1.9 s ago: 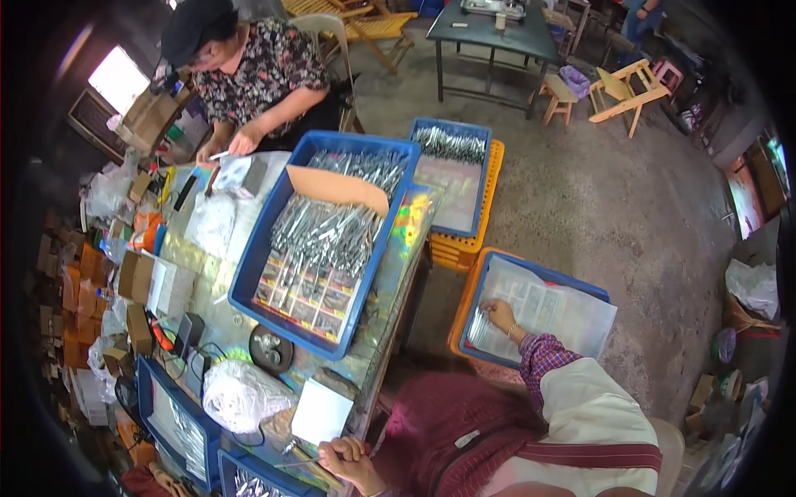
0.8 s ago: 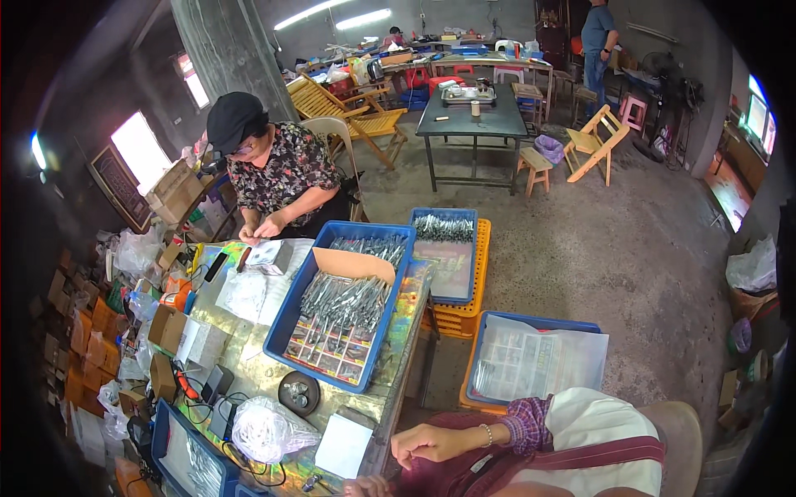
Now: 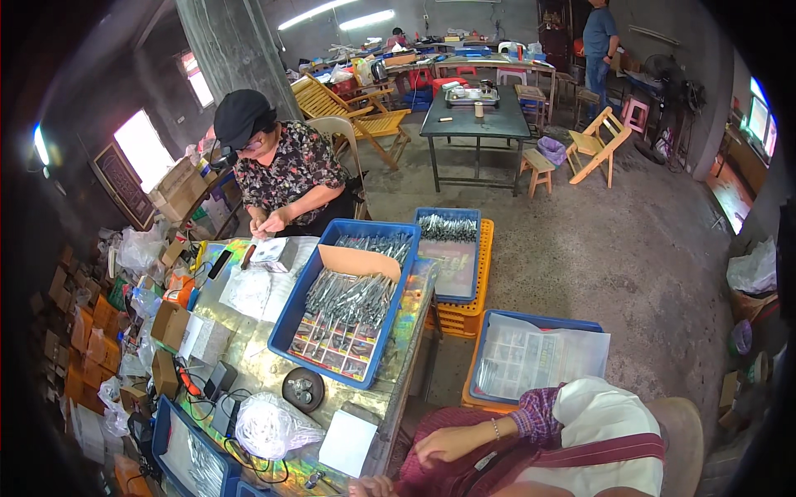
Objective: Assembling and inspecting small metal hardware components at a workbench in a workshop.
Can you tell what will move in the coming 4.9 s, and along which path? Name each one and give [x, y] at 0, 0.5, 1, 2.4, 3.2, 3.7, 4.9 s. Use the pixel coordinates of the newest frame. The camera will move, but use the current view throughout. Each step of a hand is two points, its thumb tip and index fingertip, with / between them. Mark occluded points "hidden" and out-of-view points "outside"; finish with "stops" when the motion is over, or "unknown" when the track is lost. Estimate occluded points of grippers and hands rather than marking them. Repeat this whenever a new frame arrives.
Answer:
left hand: [346, 486]/[369, 487] [348, 491]/[370, 492] outside outside outside outside outside
right hand: [434, 459]/[426, 461] [469, 420]/[456, 408] [444, 443]/[425, 451] outside outside outside [368, 496]/outside

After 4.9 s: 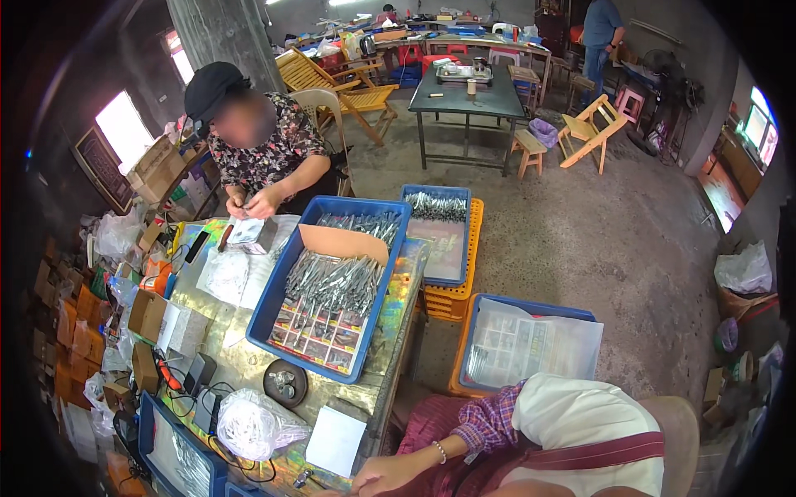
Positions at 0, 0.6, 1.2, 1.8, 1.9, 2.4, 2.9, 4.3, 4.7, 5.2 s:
thin dark metal rod tool: hidden hidden [239, 405] [246, 420] [245, 418] [239, 415] [275, 459] [375, 476] [379, 480] [381, 480]
silver metal tweezers: hidden [371, 472] [382, 464] [379, 468] [379, 468] [379, 470] [367, 454] [377, 449] [381, 450] [383, 452]
small white plastic strip: hidden hidden hidden hidden hidden hidden [340, 461] [377, 454] [381, 456] [383, 458]
left hand: outside [356, 488]/[354, 485] [248, 435]/[242, 427] [250, 439]/[246, 436] [250, 439]/[246, 436] [245, 436]/[238, 431] [319, 459]/[321, 457] [376, 462]/[367, 456] [382, 463]/[372, 457] [383, 463]/[375, 457]
right hand: [362, 496]/outside [385, 471]/[378, 472] [390, 463]/[384, 470] [382, 465]/[383, 475] [383, 465]/[383, 475] [386, 468]/[387, 477] [376, 452]/[373, 462] [387, 442]/[376, 441] [389, 441]/[379, 439] [390, 441]/[383, 441]

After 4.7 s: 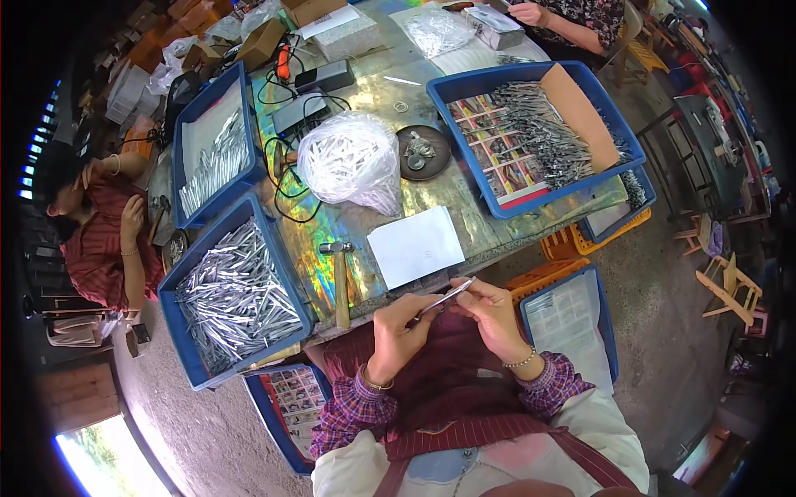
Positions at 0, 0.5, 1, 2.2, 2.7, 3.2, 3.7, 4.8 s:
thin dark metal rod tool: [415, 319] [416, 321] [422, 319] [383, 256] [380, 257] [348, 265] [350, 265] [337, 270]
silver metal tweezers: [448, 296] [447, 299] [454, 299] [431, 313] [421, 297] [419, 293] [426, 287] [422, 294]
left hand: [434, 308]/[437, 295] [434, 308]/[438, 297] [437, 308]/[443, 296] [410, 286]/[410, 281] [407, 283]/[403, 283] [388, 281]/[383, 272] [387, 281]/[383, 273] [382, 284]/[379, 277]
right hand: [463, 295]/[453, 285] [461, 296]/[456, 290] [464, 295]/[458, 284] [431, 303]/[417, 303] [426, 308]/[417, 296] [428, 303]/[417, 298] [434, 296]/[428, 293] [430, 302]/[422, 299]

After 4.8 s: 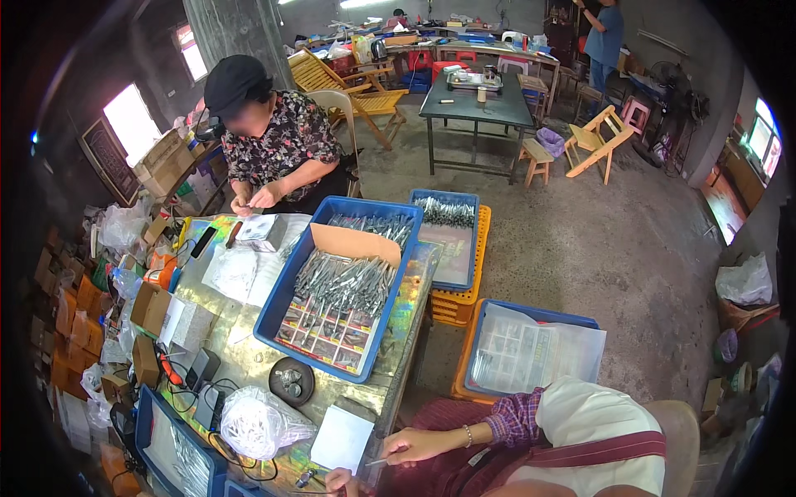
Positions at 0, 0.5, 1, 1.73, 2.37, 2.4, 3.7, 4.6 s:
thin dark metal rod tool: [315, 492] [310, 492] [304, 493] outside [308, 473] [308, 472] hidden [298, 484]
silver metal tweezers: [379, 461] [381, 463] [375, 454] [334, 459] [346, 444] [347, 443] [361, 426] [349, 439]
left hand: [349, 477]/[343, 475] [345, 479]/[340, 477] [346, 484]/[344, 487] [299, 494]/outside [315, 454]/[334, 464] [314, 453]/[334, 464] [342, 424]/[358, 436] [320, 460]/[335, 470]
right hand: [388, 461]/[384, 463] [391, 463]/[386, 464] [385, 454]/[375, 452] [356, 444]/[348, 443] [362, 431]/[354, 429] [362, 428]/[355, 426] [365, 422]/[362, 418] [356, 434]/[356, 428]

